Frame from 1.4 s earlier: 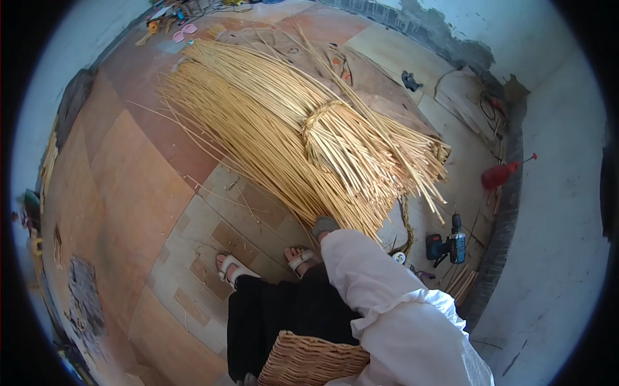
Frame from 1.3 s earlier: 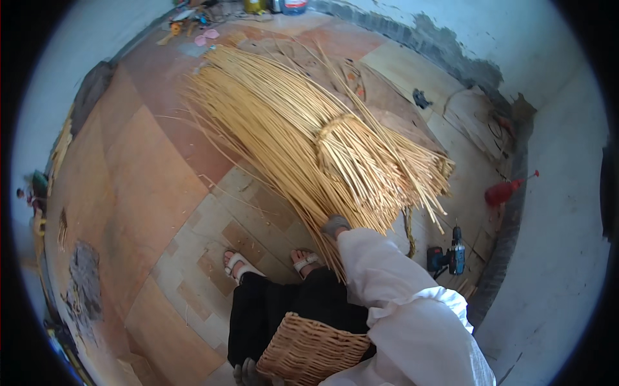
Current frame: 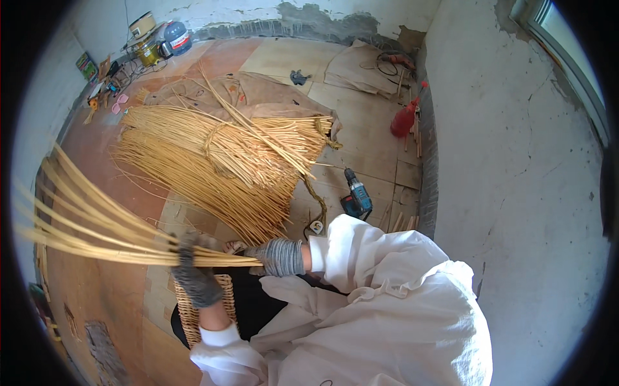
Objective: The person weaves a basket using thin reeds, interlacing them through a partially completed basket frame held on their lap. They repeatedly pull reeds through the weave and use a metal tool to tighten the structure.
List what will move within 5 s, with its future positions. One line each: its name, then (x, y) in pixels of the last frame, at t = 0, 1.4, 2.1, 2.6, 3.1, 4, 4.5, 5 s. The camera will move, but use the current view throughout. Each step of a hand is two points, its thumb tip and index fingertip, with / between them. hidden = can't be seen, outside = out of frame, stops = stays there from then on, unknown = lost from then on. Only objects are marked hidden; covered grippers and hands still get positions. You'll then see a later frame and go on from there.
woven wicker basket: (203, 309) (203, 309) (203, 309) (203, 309) (203, 309) (203, 309) (177, 350) (189, 331)
small bunch of reeds: (145, 246) (162, 338) (143, 233) (133, 270) outside (141, 346) (170, 306) (153, 278)
left hand: (180, 244)/(183, 230) (170, 333)/(188, 336) (177, 230)/(187, 222) (83, 286)/(109, 290) unknown
right hand: (252, 279)/(249, 263) (297, 167)/(303, 157) (289, 260)/(288, 251) (255, 234)/(253, 224) (323, 267)/(317, 256) (260, 358)/(254, 353) (227, 342)/(224, 332) (205, 272)/(201, 268)

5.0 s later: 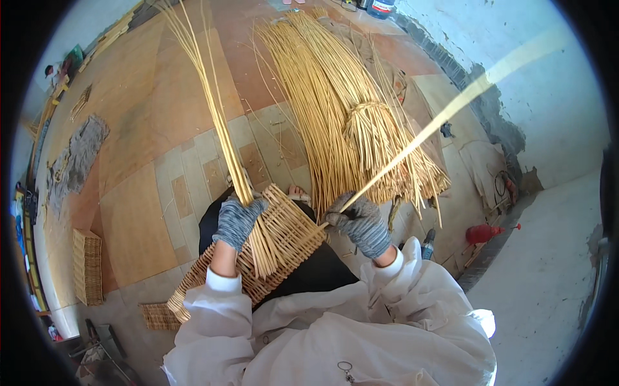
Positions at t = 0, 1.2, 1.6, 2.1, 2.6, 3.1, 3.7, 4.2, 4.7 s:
woven wicker basket: (259, 251) (228, 266) (256, 250) (257, 246) (261, 238) (256, 249) (260, 253) (264, 249) (265, 247)
small bunch of reeds: (227, 154) (234, 124) (235, 153) (240, 147) (240, 155) (233, 157) (196, 166) (226, 171) (227, 172)
single long reed: (421, 138) (418, 181) (398, 135) (388, 115) (377, 115) (425, 185) (367, 118) (364, 123) (368, 126)
single long reed: hidden hidden hidden hidden hidden hidden (405, 124) (394, 123) (417, 120)
left hand: (263, 203)/(256, 200) (293, 178)/(283, 185) (273, 199)/(261, 196) (279, 200)/(265, 196) (280, 198)/(268, 197) (268, 188)/(259, 188) (237, 206)/(232, 200) (250, 205)/(248, 200) (250, 205)/(249, 200)
right hand: (333, 216)/(334, 209) (328, 191)/(329, 189) (330, 176)/(332, 173) (316, 178)/(320, 177) (349, 155)/(343, 169) (352, 198)/(342, 205) (360, 199)/(355, 202) (311, 195)/(311, 191) (373, 161)/(356, 185)

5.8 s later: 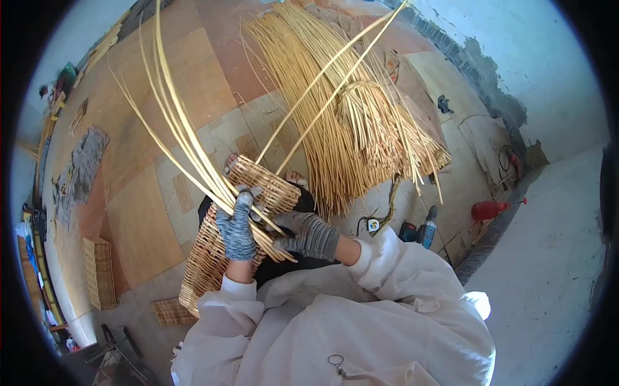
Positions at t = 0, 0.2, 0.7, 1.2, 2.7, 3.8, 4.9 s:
woven wicker basket: (232, 236) (236, 237) (235, 233) (235, 233) (221, 199) (253, 232) (261, 230)
small bunch of reeds: (198, 164) (201, 173) (220, 170) (222, 171) (134, 228) (193, 200) (216, 152)
single long reed: (314, 82) (307, 82) (313, 94) (318, 87) (236, 25) (164, 322) (147, 297)
single long reed: (339, 89) (345, 85) (353, 92) (357, 84) (280, 2) (150, 352) (138, 323)
single long reed: (208, 174) (322, 116) (367, 101) (358, 105) (315, 10) (183, 346) hidden
single long reed: hidden hidden hidden hidden hidden (205, 203) (346, 66)
left hand: (246, 197)/(245, 189) (239, 197)/(230, 189) (299, 222)/(262, 188) (298, 219)/(264, 185) (163, 252)/(147, 230) (237, 227)/(233, 215) (255, 179)/(247, 176)
right hand: (274, 240)/(269, 227) (335, 183)/(331, 173) (304, 176)/(303, 170) (306, 165)/(305, 162) (245, 196)/(246, 179) (253, 247)/(256, 241) (316, 122)/(308, 129)

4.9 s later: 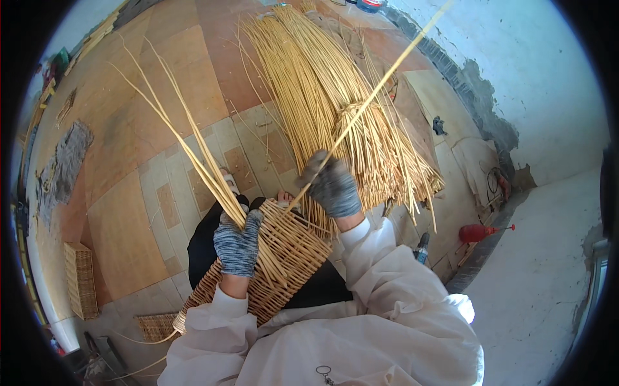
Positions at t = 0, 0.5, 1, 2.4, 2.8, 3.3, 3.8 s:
woven wicker basket: (263, 268) (257, 273) (248, 270) (254, 267) (256, 269) (252, 271) (258, 285)
small bunch of reeds: (213, 179) (221, 166) (197, 182) (239, 164) (239, 168) (228, 182) (232, 168)
single long reed: (145, 342) (142, 329) (153, 358) (160, 348) (159, 341) (155, 380) outside
single long reed: (140, 370) (134, 353) outside hidden (147, 373) outside hidden
single long reed: (372, 96) (385, 111) (422, 142) (362, 124) (367, 131) (365, 126) (369, 125)
single long reed: hidden hidden hidden (389, 127) (385, 130) (424, 175) (390, 146)
left hand: (257, 212)/(247, 207) (258, 214)/(250, 208) (241, 206)/(230, 192) (278, 226)/(264, 207) (281, 226)/(269, 207) (266, 216)/(256, 202) (285, 248)/(276, 227)
right hand: (332, 157)/(322, 164) (338, 173)/(324, 200) (322, 233)/(314, 222) (299, 211)/(303, 203) (336, 181)/(327, 205) (325, 240)/(317, 238) (352, 263)/(348, 250)

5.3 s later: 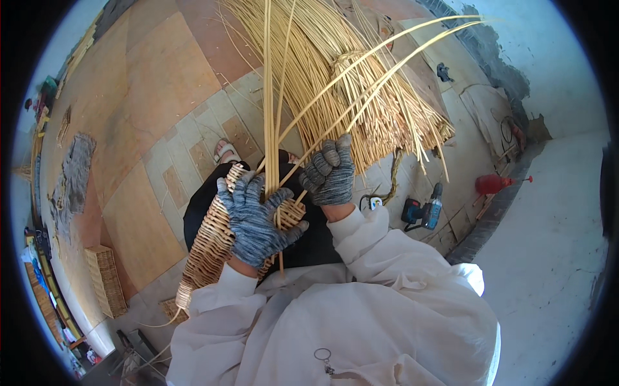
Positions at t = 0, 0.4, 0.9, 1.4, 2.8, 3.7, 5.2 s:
woven wicker basket: (232, 236) (230, 234) (219, 227) (225, 220) (225, 216) (215, 224) (225, 223)
small bunch of reeds: (271, 135) (297, 121) (321, 122) (333, 153) (335, 148) (308, 128) (241, 120)
single long reed: (157, 325) (152, 322) (132, 289) (123, 212) (125, 202) (121, 238) (119, 305)
single long reed: (150, 361) (136, 320) (127, 268) (126, 219) (127, 212) (117, 245) (124, 313)
single long reed: hidden hidden hidden (132, 231) (134, 222) (128, 256) hidden
single long reed: (343, 74) (367, 80) (348, 88) (404, 167) (386, 165) (412, 143) (339, 45)
single long reed: (368, 94) (391, 104) (383, 99) (406, 159) (390, 161) (428, 148) (349, 75)
single long reed: (377, 89) (413, 90) (406, 125) (414, 228) (410, 226) (426, 182) (384, 52)
left hand: (304, 227)/(288, 195) (311, 224)/(298, 184) (292, 242)/(260, 197) (274, 266)/(263, 224) (272, 271)/(266, 226) (273, 265)/(254, 218) (255, 198)/(243, 162)
right hand: (350, 137)/(336, 163) (367, 137)/(352, 163) (376, 157)/(354, 185) (401, 206)/(357, 238) (389, 217)/(351, 259) (393, 215)/(359, 250) (332, 120)/(321, 132)

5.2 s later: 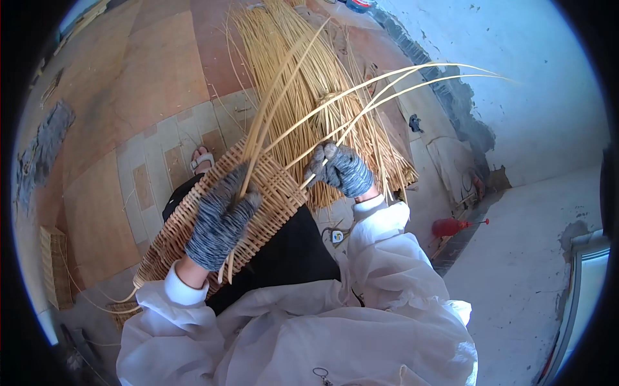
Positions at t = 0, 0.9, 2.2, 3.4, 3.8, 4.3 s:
woven wicker basket: (222, 224) (222, 213) (231, 210) (304, 196) (298, 197) (288, 207)
small bunch of reeds: (259, 130) (287, 108) (158, 101) (251, 61) (273, 61) (253, 48)
single long reed: (92, 292) (108, 270) hidden hidden hidden hidden
single long reed: (97, 304) (104, 286) hidden hidden hidden hidden
single long reed: (358, 88) (353, 76) (302, 89) (353, 96) (347, 100) (338, 110)
single long reed: (360, 114) (365, 99) (323, 113) (369, 118) (363, 124) (355, 136)
single long reed: (387, 100) (374, 113) (210, 164) (250, 127) (248, 135) (234, 143)
rusty metal beating tool: hidden hidden (374, 243) (320, 202) (337, 179) (371, 178)
left hand: (256, 204)/(251, 169) (295, 144)/(290, 131) (177, 130)/(182, 130) (282, 140)/(270, 145) (273, 151)/(269, 161) (258, 155)/(257, 168)
right hand: (333, 148)/(321, 156) (305, 172)/(309, 169) (369, 235)/(369, 236) (336, 217)/(329, 214) (355, 196)/(348, 187) (386, 203)/(381, 200)

